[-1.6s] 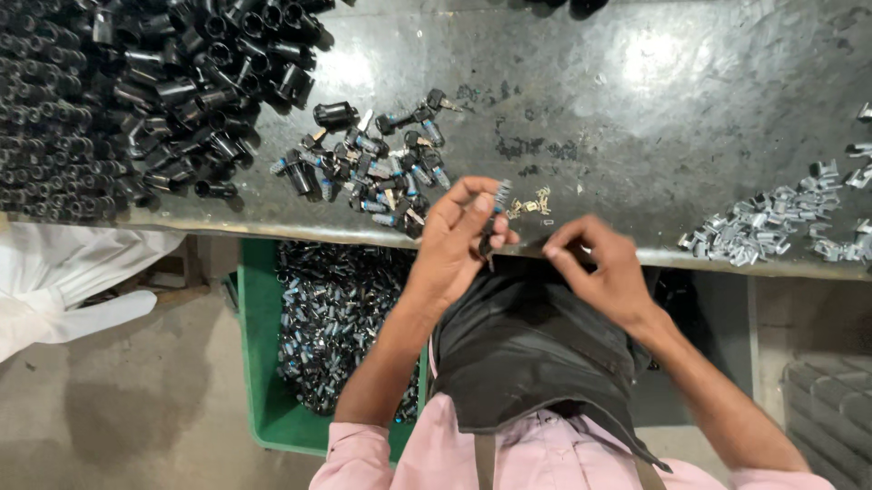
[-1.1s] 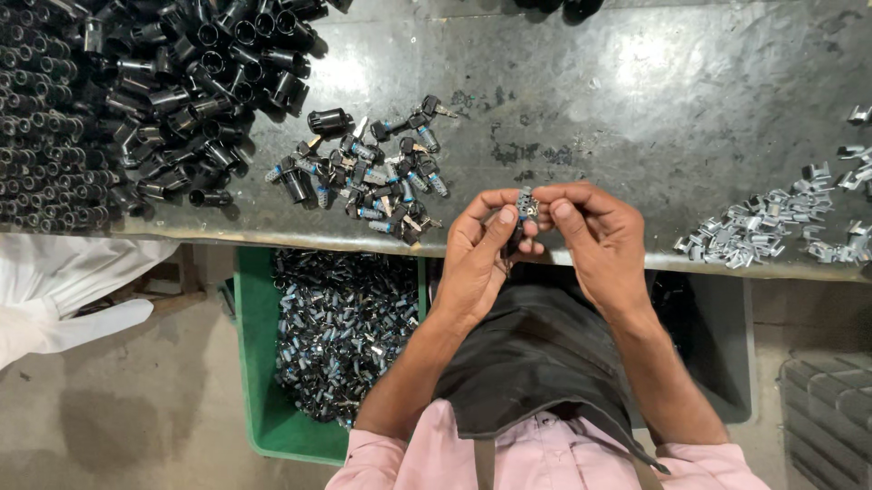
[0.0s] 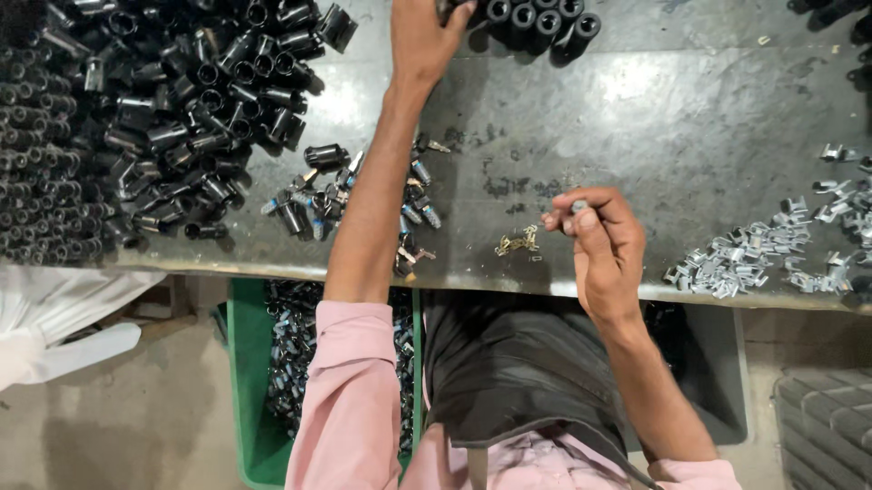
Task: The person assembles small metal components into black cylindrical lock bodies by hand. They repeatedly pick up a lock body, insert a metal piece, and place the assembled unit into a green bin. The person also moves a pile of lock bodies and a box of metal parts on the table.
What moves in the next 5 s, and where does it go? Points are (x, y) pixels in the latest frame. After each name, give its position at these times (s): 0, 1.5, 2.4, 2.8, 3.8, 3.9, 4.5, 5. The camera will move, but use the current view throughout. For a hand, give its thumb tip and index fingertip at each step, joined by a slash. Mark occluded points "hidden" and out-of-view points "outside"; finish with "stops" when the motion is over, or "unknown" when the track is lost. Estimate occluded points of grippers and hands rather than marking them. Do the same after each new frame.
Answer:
lock core with key: hidden hidden (480, 243) (506, 254) (591, 237) (573, 222) hidden hidden
black cylindrical lock body: hidden hidden hidden hidden (496, 47) (508, 122) hidden hidden
right hand: (583, 213)/(565, 205) (672, 366)/(665, 336) (534, 275)/(535, 266) (530, 254)/(538, 247) (591, 233)/(575, 226) (581, 229)/(564, 211) (544, 251)/(540, 240) (636, 350)/(626, 305)

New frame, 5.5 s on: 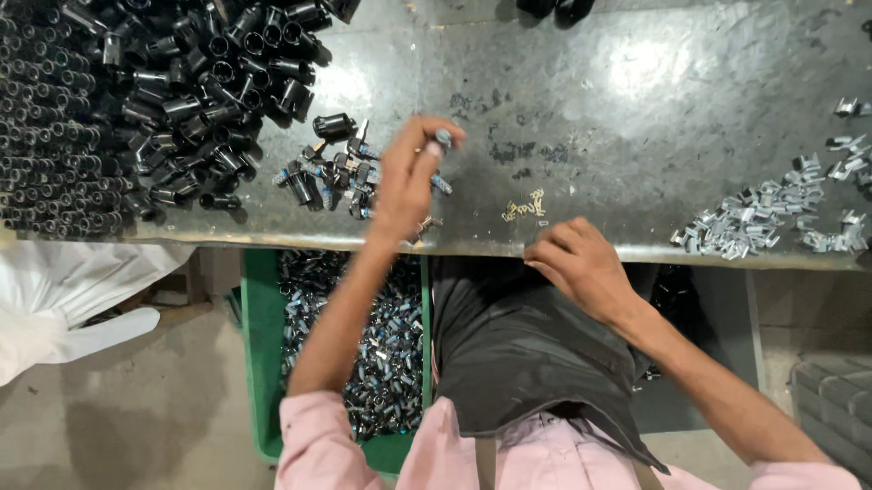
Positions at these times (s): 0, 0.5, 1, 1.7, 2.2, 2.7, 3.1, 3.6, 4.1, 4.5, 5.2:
lock core with key: (440, 140) (530, 201) (606, 173) (581, 147) hidden hidden hidden hidden hidden hidden hidden
lock core with key: hidden hidden hidden hidden hidden hidden (394, 145) (509, 211) (501, 191) (542, 212) (545, 236)
small brass wafer: hidden hidden hidden hidden hidden hidden hidden hidden hidden (586, 189) (567, 229)
left hand: (443, 148)/(459, 130) (517, 207)/(531, 186) (524, 91)/(514, 84) (544, 156)/(566, 126) (527, 181)/(550, 155) (414, 163)/(433, 140) (401, 146)/(390, 130) (507, 213)/(512, 205) (505, 198)/(501, 181) (525, 210)/(540, 199) (532, 237)/(544, 228)
right hand: (533, 262)/(531, 246) (549, 201)/(563, 193) (612, 176)/(591, 162) (578, 165)/(578, 137) (554, 193)/(554, 175) (709, 307)/(709, 281) (592, 209)/(567, 184) (549, 263)/(559, 196) (578, 255)/(578, 239) (587, 202)/(590, 182) (578, 234)/(587, 228)

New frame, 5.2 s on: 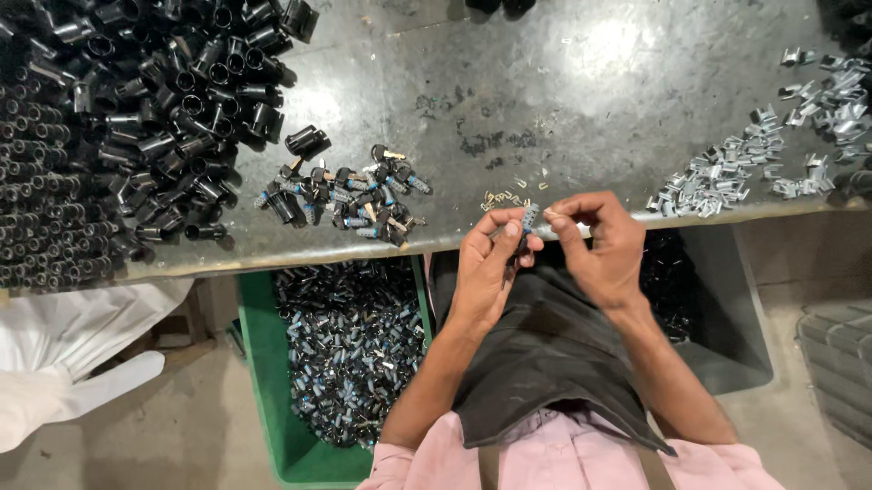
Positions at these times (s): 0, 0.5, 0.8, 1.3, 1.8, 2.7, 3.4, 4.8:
lock core with key: (527, 222) (546, 215) (623, 188) (581, 160) (545, 143) hidden hidden hidden
lock core with key: hidden hidden hidden hidden hidden hidden (497, 191) (643, 99)
black cylindrical lock body: hidden hidden outside (514, 91) hidden hidden hidden hidden
left hand: (514, 224)/(526, 215) (534, 228)/(540, 219) (507, 77)/(491, 52) (516, 101)/(514, 54) (533, 150)/(545, 128) (427, 178)/(435, 158) (481, 191)/(496, 183) (539, 38)/(526, 22)
right hand: (558, 215)/(567, 208) (556, 214)/(555, 201) (624, 200)/(605, 184) (592, 171)/(573, 149) (550, 161)/(558, 147) (593, 234)/(585, 206) (540, 197)/(540, 188) (651, 108)/(622, 102)

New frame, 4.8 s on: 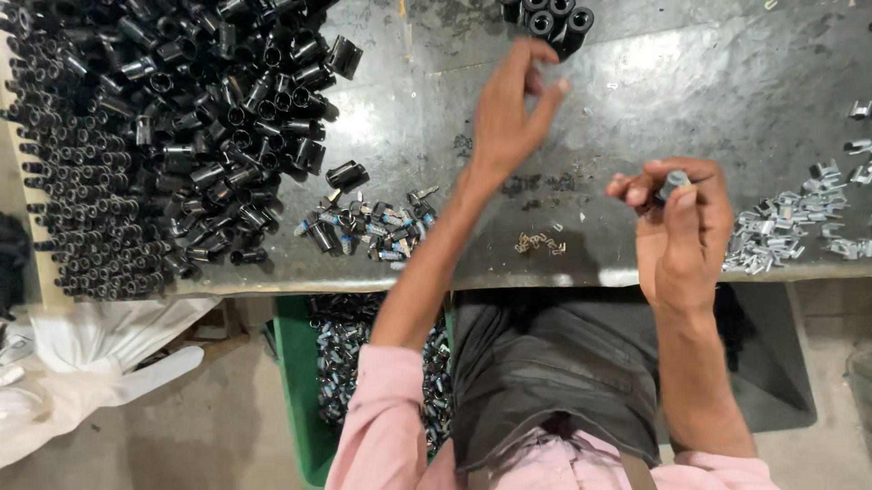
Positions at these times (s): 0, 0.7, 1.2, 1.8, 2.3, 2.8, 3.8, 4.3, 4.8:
lock core with key: (672, 185) (573, 204) hidden hidden hidden hidden hidden hidden hidden
lock core with key: hidden hidden hidden hidden (480, 228) (518, 262) (606, 214) (529, 206) hidden
black cylindrical lock body: (541, 30) (559, 205) hidden hidden hidden hidden hidden hidden hidden
black cylindrical lock body: hidden hidden hidden hidden hidden hidden (491, 17) (513, 207) (561, 243)
left hand: (564, 94)/(552, 77) (559, 205)/(581, 179) (554, 231)/(576, 207) (409, 213)/(418, 197) (471, 235)/(476, 219) (504, 268)/(515, 252) (498, 32)/(499, 5) (511, 216)/(534, 192) (533, 251)/(538, 227)
right hand: (680, 199)/(649, 183) (586, 215)/(590, 193) (582, 240)/(588, 225) (564, 267)/(551, 235) (548, 297)/(550, 230) (567, 277)/(570, 268) (612, 210)/(597, 201) (540, 227)/(536, 207) (548, 259)/(548, 241)

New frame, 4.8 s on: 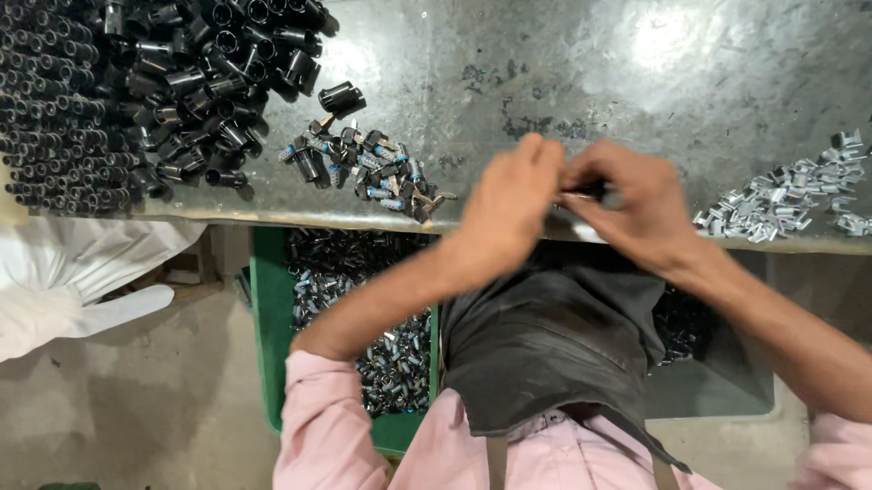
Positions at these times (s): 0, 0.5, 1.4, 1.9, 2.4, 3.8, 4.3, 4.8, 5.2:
lock core with key: hidden hidden (517, 208) (565, 198) (645, 150) hidden hidden hidden hidden
lock core with key: hidden hidden hidden hidden hidden hidden (427, 153) (498, 209) (521, 214)
left hand: (552, 198)/(560, 170) (381, 176)/(392, 157) (500, 210)/(511, 205) (552, 210)/(555, 205) outside (417, 168)/(396, 157) (418, 154)/(436, 147) (485, 209)/(495, 198) (504, 212)/(522, 208)
right hand: (568, 204)/(571, 184) (603, 292)/(592, 263) (547, 207)/(549, 195) (574, 197)/(570, 180) (651, 151)/(628, 142) (640, 292)/(634, 256) (530, 251)/(529, 214) (535, 254)/(537, 238) (543, 212)/(555, 202)

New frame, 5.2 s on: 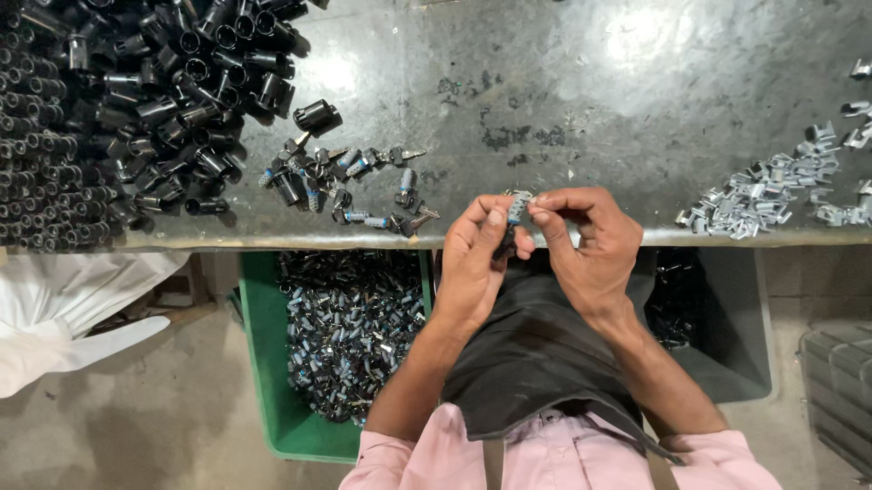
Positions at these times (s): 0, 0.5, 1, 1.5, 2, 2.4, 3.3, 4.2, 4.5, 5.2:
lock core with key: (516, 212) (572, 193) (634, 151) (595, 135) hidden hidden hidden hidden hidden hidden
lock core with key: (406, 185) (406, 185) (406, 185) (406, 185) (406, 185) (406, 185) (422, 161) (538, 200) (548, 188) (716, 144)
black cylindrical lock body: hidden hidden outside (558, 132) (555, 187) (554, 227) hidden hidden hidden hidden
left hand: (499, 211)/(517, 206) (556, 192)/(557, 191) outside (577, 138)/(588, 99) (563, 160)/(587, 135) (549, 248)/(564, 202) (426, 169)/(421, 153) (522, 205)/(526, 201) (533, 197)/(534, 189) outside
right hand: (538, 210)/(550, 199) (584, 189)/(562, 178) (635, 147)/(613, 144) (605, 147)/(609, 128) (573, 173)/(588, 159) (563, 213)/(548, 203) (525, 253)/(527, 202) (551, 196)/(567, 195) (560, 196)/(575, 192) (724, 153)/(689, 140)

